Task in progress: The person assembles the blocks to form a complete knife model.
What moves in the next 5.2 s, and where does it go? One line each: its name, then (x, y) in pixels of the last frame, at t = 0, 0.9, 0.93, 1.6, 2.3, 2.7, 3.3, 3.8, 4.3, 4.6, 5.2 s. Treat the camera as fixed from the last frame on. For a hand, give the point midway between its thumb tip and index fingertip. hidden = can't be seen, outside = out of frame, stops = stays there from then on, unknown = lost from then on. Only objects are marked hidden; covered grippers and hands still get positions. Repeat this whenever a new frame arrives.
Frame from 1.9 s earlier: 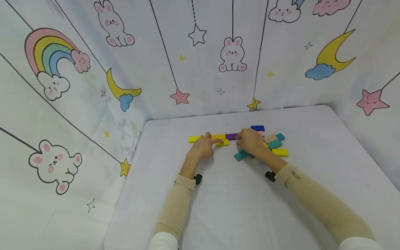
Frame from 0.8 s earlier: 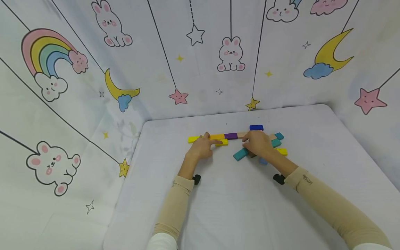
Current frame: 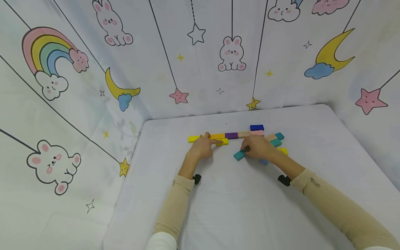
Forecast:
teal block: (241, 154) (238, 151) (238, 151) (236, 146) (235, 143) stops
right hand: (245, 153) (243, 150) (243, 150) (241, 146) (240, 143) (239, 143) (239, 141) (239, 142) (246, 142) (248, 144) (252, 149)

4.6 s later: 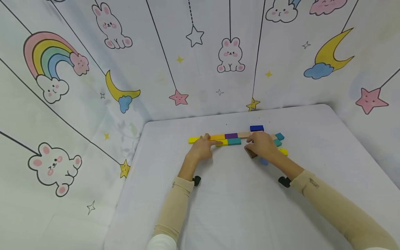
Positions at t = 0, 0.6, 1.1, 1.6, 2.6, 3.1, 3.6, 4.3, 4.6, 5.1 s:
brown block: (251, 152) (251, 152) (250, 150) (250, 150) (250, 147) (250, 145) (249, 143) (248, 141) stops
right hand: (248, 145) (252, 150) (253, 153) (253, 153) (254, 148) (254, 145) (253, 143) stops

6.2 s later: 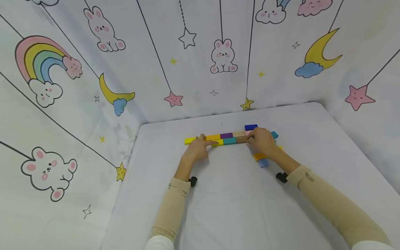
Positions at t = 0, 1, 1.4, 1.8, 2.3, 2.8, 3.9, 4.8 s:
light blue block: (263, 162) (263, 162) (263, 162) (263, 162) (262, 163) (262, 163) (254, 164) (247, 162)
right hand: (249, 141) (256, 148) (260, 153) (264, 159) (265, 165) (265, 166) (255, 168) (248, 165)

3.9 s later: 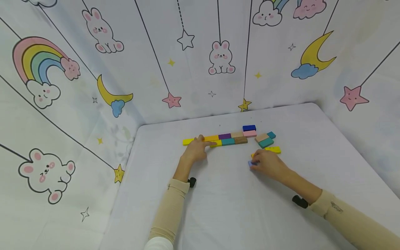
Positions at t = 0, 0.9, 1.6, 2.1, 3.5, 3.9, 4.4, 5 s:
light blue block: (252, 164) (245, 162) (246, 157) (248, 153) (252, 145) (252, 143) (251, 141) (251, 140)
right hand: (253, 168) (247, 165) (247, 158) (250, 154) (255, 144) (255, 143) (254, 142) (253, 141)

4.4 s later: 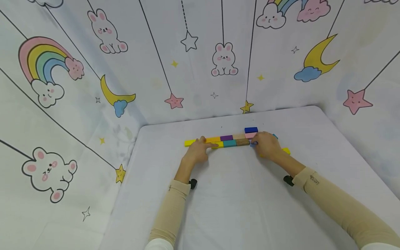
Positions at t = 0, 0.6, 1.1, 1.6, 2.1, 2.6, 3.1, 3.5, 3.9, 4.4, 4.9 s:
orange block: hidden hidden (263, 155) (263, 155) (263, 155) (263, 155) (266, 154) (265, 154) (260, 154) (254, 155) (247, 155)
right hand: (256, 144) (255, 143) (255, 142) (257, 144) (262, 148) (270, 155) (272, 157) (271, 157) (266, 158) (259, 157) (253, 156)

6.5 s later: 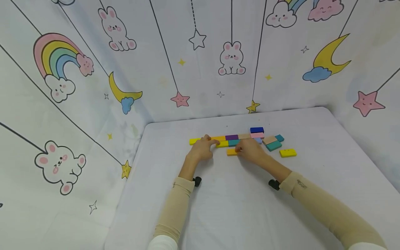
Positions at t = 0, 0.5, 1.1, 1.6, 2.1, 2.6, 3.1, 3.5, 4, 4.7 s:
orange block: (233, 152) (229, 151) (225, 150) stops
right hand: (238, 153) (233, 152) (229, 151) (228, 150) (227, 150) (227, 149) (230, 149) (242, 148) (261, 147) (276, 147)

